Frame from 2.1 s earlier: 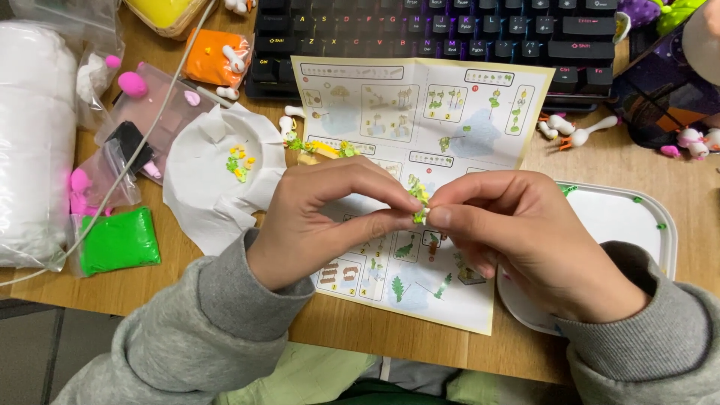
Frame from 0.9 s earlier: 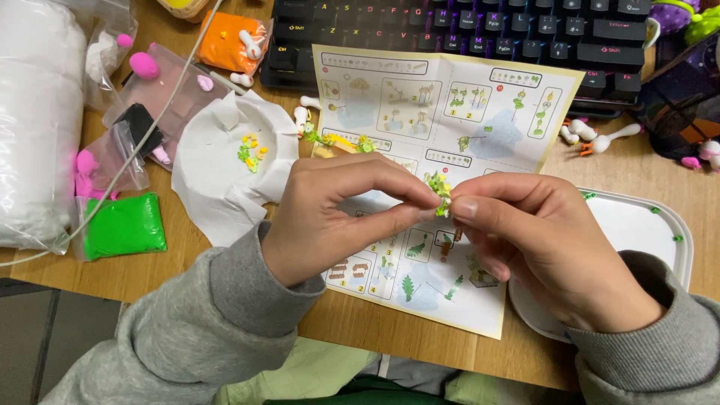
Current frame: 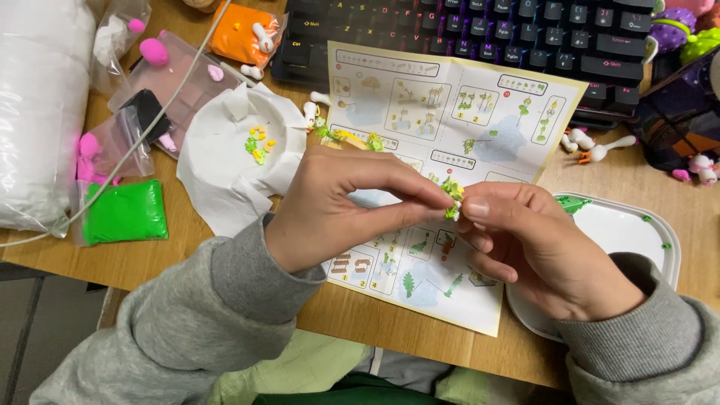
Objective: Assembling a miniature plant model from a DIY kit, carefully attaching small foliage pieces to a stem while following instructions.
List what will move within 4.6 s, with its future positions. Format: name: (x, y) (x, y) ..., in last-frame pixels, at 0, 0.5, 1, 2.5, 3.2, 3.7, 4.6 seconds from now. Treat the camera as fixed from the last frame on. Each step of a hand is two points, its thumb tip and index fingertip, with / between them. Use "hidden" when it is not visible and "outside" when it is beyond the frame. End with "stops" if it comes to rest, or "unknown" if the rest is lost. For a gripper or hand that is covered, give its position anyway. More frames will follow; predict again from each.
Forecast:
miniature green flowering plant sprig: (452, 199) (448, 185) (451, 192) (449, 195) (440, 194) (436, 203) (440, 212)
left hand: (440, 216)/(446, 201) (436, 200)/(440, 185) (441, 210)/(444, 199) (436, 219)/(447, 196) (437, 227)/(444, 200) (421, 232)/(441, 218) (422, 236)/(439, 225)
right hand: (464, 205)/(468, 228) (471, 195)/(456, 195) (462, 198)/(469, 222) (459, 203)/(453, 222) (458, 210)/(445, 216) (451, 226)/(446, 226) (459, 232)/(452, 227)

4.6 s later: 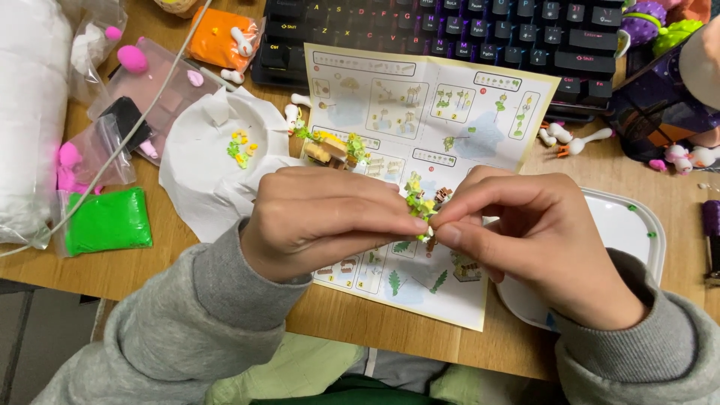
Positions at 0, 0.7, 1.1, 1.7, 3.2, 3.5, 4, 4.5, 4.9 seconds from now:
miniature green flowering plant sprig: (421, 210) (418, 202) (417, 190) (419, 191) (418, 221) (418, 225) (417, 223) (413, 214) (413, 216)
left hand: (402, 234)/(419, 223) (408, 231)/(419, 210) (412, 218)/(416, 196) (410, 218)/(409, 172) (408, 234)/(418, 201) (409, 237)/(414, 203) (408, 233)/(419, 196) (401, 229)/(415, 193) (402, 231)/(414, 195)
right hand: (441, 229)/(434, 225) (436, 224)/(430, 217) (418, 224)/(422, 208) (425, 217)/(431, 207) (447, 234)/(447, 213) (449, 235)/(449, 215) (450, 235)/(439, 210) (447, 232)/(433, 205) (443, 231)/(438, 206)

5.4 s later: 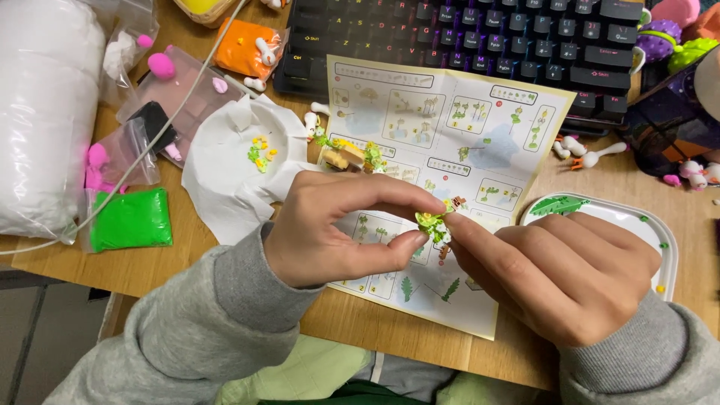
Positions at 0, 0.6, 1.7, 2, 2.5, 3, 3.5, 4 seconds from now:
miniature green flowering plant sprig: (433, 226) (434, 231) (436, 193) (437, 189) (435, 189) (436, 194) (442, 205) (441, 214)
left hand: (422, 234)/(435, 204) (426, 247)/(435, 205) (419, 184)/(433, 197) (418, 195)/(428, 191) (425, 204)/(426, 178) (425, 208)/(425, 183) (428, 213)/(432, 195) (429, 220)/(434, 201)
right hand: (463, 240)/(458, 215) (472, 247)/(462, 222) (454, 202)/(449, 204) (456, 200)/(450, 202) (449, 207)/(448, 200) (442, 216)/(446, 189) (456, 210)/(456, 192) (458, 215)/(460, 194)

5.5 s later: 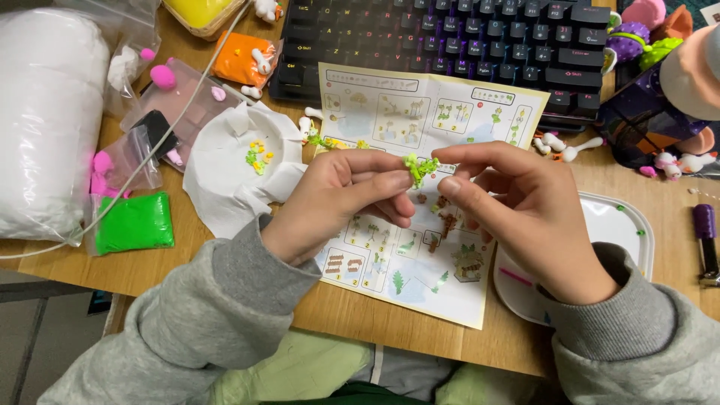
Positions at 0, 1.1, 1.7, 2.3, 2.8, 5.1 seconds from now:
miniature green flowering plant sprig: (420, 170) (392, 138) (324, 104) (330, 198) (336, 201) (336, 201)
left hand: (406, 180)/(415, 180) (374, 160)/(384, 141) (313, 140)/(318, 119) (314, 208)/(308, 206) (320, 151)/(316, 152) (487, 269)/(464, 259)
right hand: (444, 187)/(436, 157) (515, 141)/(519, 132) (506, 148)/(502, 153) (485, 174)/(482, 178) (471, 194)/(472, 190) (475, 121)/(478, 96)

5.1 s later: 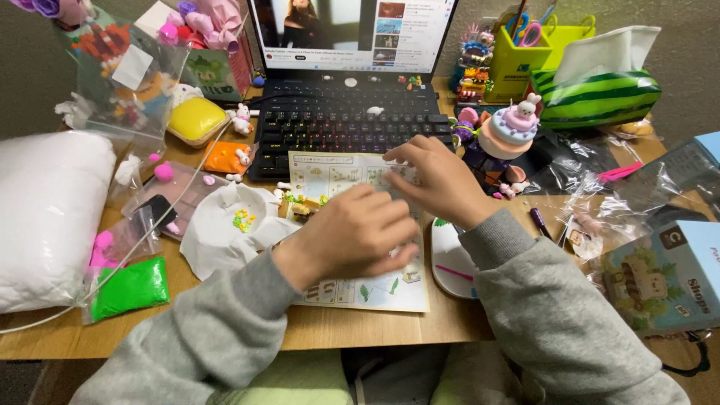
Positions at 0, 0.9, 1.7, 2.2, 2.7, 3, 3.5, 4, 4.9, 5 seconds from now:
miniature green flowering plant sprig: (305, 248) (305, 248) (305, 248) (305, 248) (305, 248) (305, 248) (305, 248) (307, 244) (346, 225) (355, 223)
white rounded-square parts tray: (478, 259) (478, 259) (489, 227) stops
left hand: (413, 249)/(399, 246) (394, 254)/(363, 225) (376, 246)/(355, 231) (347, 229)/(336, 220) (322, 204)/(336, 195) (311, 197)/(321, 187) (301, 246)/(294, 239) (306, 247)/(296, 244) (345, 234)/(339, 230) (354, 231)/(347, 228)
right hand: (389, 176)/(388, 163) (424, 256)/(425, 241) (473, 274)/(473, 265) (404, 232)/(388, 220) (385, 237)/(391, 228) (381, 236)/(386, 228) (382, 238)/(387, 232) (384, 241)/(388, 232) (384, 237)/(383, 231) (383, 236)/(381, 229)

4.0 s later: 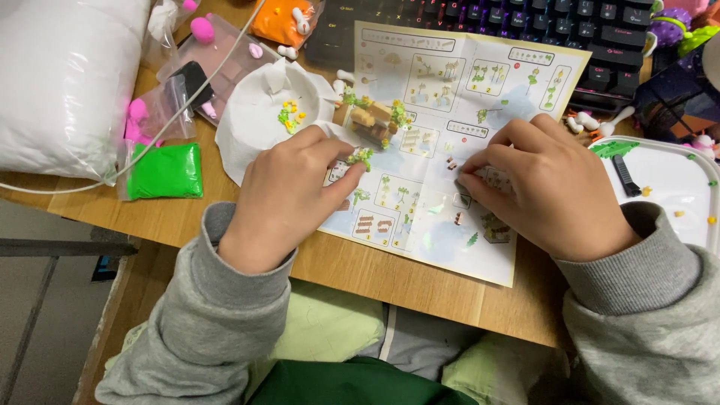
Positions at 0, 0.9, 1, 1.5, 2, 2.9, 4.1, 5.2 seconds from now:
miniature green flowering plant sprig: (360, 159) (417, 151) (431, 153) (443, 160) (442, 157) (443, 154) (473, 139) (471, 135)
tiny light-green foliage piece: hidden (457, 173) (458, 173) (465, 173) (464, 166) (460, 163) (505, 143) (493, 151)
left hand: (357, 165)/(347, 156) (412, 168)/(404, 158) (427, 168)/(417, 159) (434, 179)/(430, 157) (427, 170)/(437, 137) (434, 164)/(451, 136) (466, 151)/(490, 119) (460, 146)/(484, 111)
right hand: (464, 179)/(475, 168) (468, 181)/(469, 172) (468, 179)/(468, 168) (472, 181)/(471, 161) (472, 177)/(470, 156) (469, 173)/(464, 152) (512, 146)/(531, 108) (500, 157)/(513, 126)

